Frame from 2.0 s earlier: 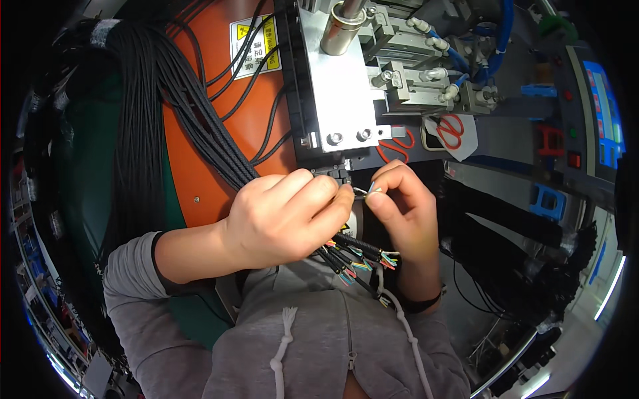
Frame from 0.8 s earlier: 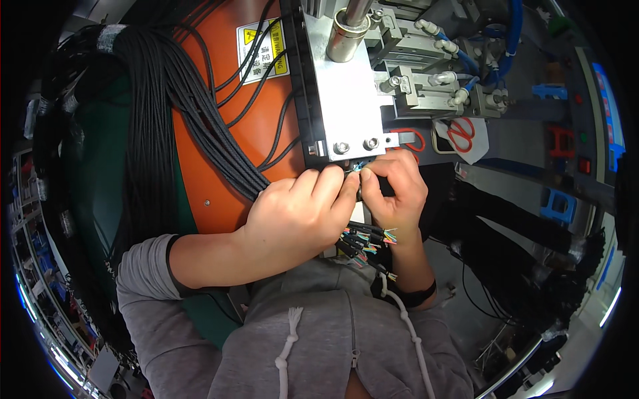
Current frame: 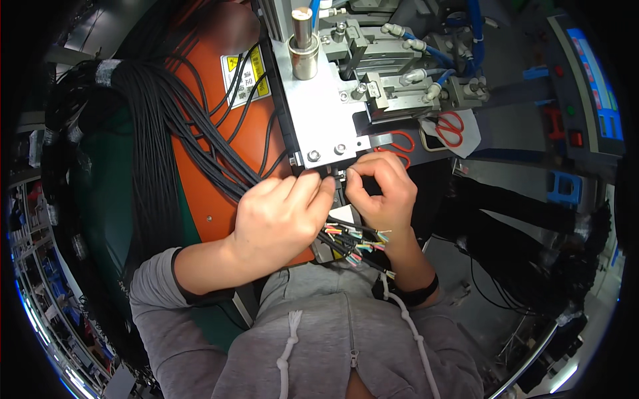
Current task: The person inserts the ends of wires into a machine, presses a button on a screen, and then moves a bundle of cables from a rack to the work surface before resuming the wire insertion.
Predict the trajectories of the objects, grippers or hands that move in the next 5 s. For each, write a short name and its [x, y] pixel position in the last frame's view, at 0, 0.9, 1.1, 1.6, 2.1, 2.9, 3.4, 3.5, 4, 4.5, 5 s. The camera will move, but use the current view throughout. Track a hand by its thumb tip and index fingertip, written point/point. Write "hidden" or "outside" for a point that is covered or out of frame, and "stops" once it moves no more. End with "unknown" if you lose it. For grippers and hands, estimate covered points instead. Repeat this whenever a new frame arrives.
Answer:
left hand: [313, 199]/[324, 182] [332, 224]/[350, 196] [340, 224]/[349, 198] [335, 219]/[335, 207] [326, 207]/[326, 209] [320, 206]/[340, 182] [320, 200]/[331, 181] [317, 198]/[323, 183] [338, 214]/[350, 190] [337, 208]/[333, 195] [325, 209]/[338, 193]
right hand: [349, 171]/[355, 170] [370, 234]/[378, 218] [351, 218]/[365, 205] [347, 209]/[361, 193] [354, 199]/[366, 196] [356, 177]/[360, 176] [353, 170]/[356, 173] [353, 169]/[356, 171] [367, 215]/[384, 190] [343, 201]/[357, 188] [360, 197]/[365, 194]

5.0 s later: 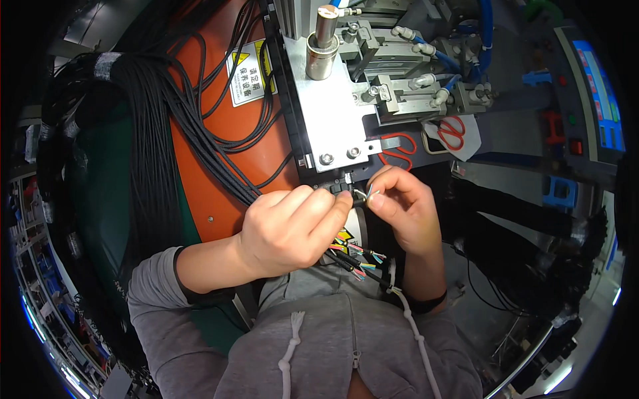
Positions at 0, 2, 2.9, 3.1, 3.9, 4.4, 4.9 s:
bunch of black cables with colored wire ends: [232, 179] [234, 168] [240, 163] [239, 164] [243, 178] [243, 173] [242, 172]
left hand: [331, 211]/[345, 196] [341, 212]/[337, 197] [335, 209]/[329, 200] [333, 214]/[337, 201] [324, 209]/[336, 185] [330, 213]/[335, 184] [340, 212]/[335, 197]
right hand: [365, 200]/[371, 196] [364, 202]/[355, 195] [345, 202]/[351, 193] [352, 206]/[353, 198] [361, 180]/[367, 183] [368, 191]/[371, 177] [350, 202]/[354, 190]

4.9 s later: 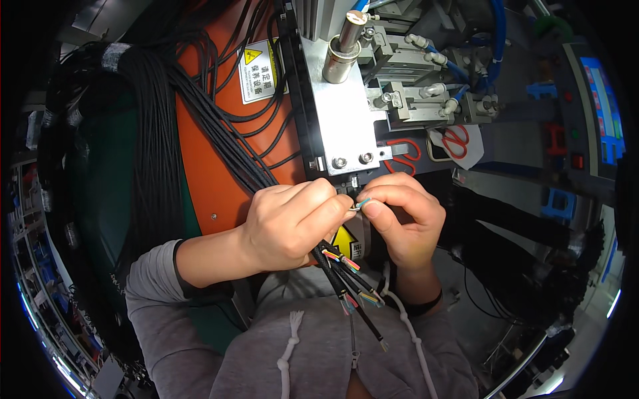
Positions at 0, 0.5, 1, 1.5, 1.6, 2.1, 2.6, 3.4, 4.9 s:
bunch of black cables with colored wire ends: [250, 171] [252, 173] [253, 177] [253, 175] [253, 173] [248, 173] [247, 161] [242, 167] [234, 170]
left hand: [347, 216]/[343, 201] [332, 209]/[355, 189] [332, 213]/[339, 194] [330, 207]/[340, 192] [328, 207]/[339, 189] [318, 211]/[331, 186] [348, 225]/[361, 198] [332, 211]/[336, 204] [322, 205]/[323, 188]
right hand: [356, 206]/[361, 194] [373, 190]/[378, 186] [365, 183]/[372, 186] [363, 179]/[370, 175] [362, 179]/[368, 175] [364, 171]/[364, 176] [357, 221]/[369, 210] [365, 198]/[378, 199] [365, 212]/[375, 201]

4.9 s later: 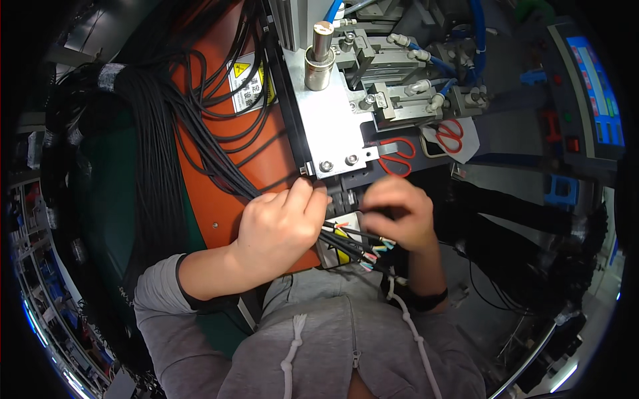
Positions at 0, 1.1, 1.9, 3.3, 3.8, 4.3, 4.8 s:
bunch of black cables with colored wire ends: [232, 180] [238, 178] [241, 180] [228, 158] [239, 173] [251, 183] [247, 178]
left hand: [318, 208]/[318, 192] [330, 217]/[350, 198] [325, 206]/[341, 188] [339, 210]/[342, 196] [328, 206]/[337, 203] [326, 211]/[341, 189] [326, 203]/[336, 188]
right hand: [360, 212]/[369, 201] [367, 210]/[376, 208] [354, 181]/[358, 184] [350, 199]/[362, 188] [360, 201]/[374, 199] [361, 182]/[364, 183] [356, 179]/[357, 182]

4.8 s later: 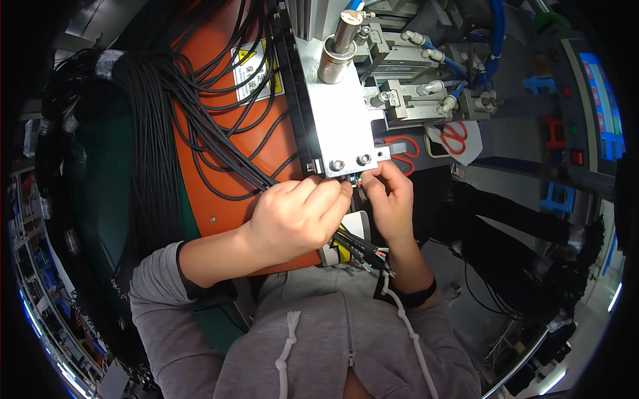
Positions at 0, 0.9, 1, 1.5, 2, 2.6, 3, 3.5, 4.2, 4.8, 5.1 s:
bunch of black cables with colored wire ends: [248, 172] [243, 173] [242, 172] [242, 172] [242, 173] [241, 178] [242, 183] [240, 180] stops
left hand: [329, 201]/[341, 185] [348, 227]/[353, 208] [346, 224]/[347, 208] [342, 220]/[347, 213] [340, 222]/[346, 213] [330, 215]/[352, 196] [326, 210]/[340, 186] [327, 201]/[339, 186] [352, 231]/[362, 206] [342, 219]/[344, 205] [337, 220]/[339, 209]
right hand: [359, 177]/[360, 179] [352, 230]/[370, 212] [354, 229]/[376, 202] [357, 221]/[370, 208] [362, 214]/[381, 205] [370, 192]/[375, 189] [362, 180]/[368, 183] [359, 173]/[361, 178] [358, 229]/[367, 213] [352, 213]/[359, 203] [347, 215]/[358, 203]

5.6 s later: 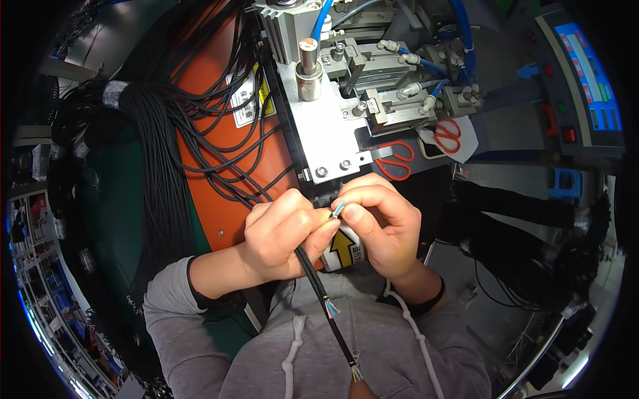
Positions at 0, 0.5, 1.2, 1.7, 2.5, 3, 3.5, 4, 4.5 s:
left hand: [337, 222]/[329, 215] [324, 218]/[342, 196] [328, 210]/[333, 200] [320, 215]/[330, 189] [345, 228]/[350, 207] [342, 221]/[341, 211] [340, 223]/[333, 215] [326, 217]/[329, 216] [331, 220]/[345, 201]
right hand: [340, 211]/[337, 205] [364, 196]/[367, 193] [358, 188]/[363, 188] [353, 183]/[358, 180] [360, 230]/[366, 218] [347, 222]/[354, 207] [350, 213]/[358, 209] [349, 205]/[360, 200] [364, 197]/[368, 191]

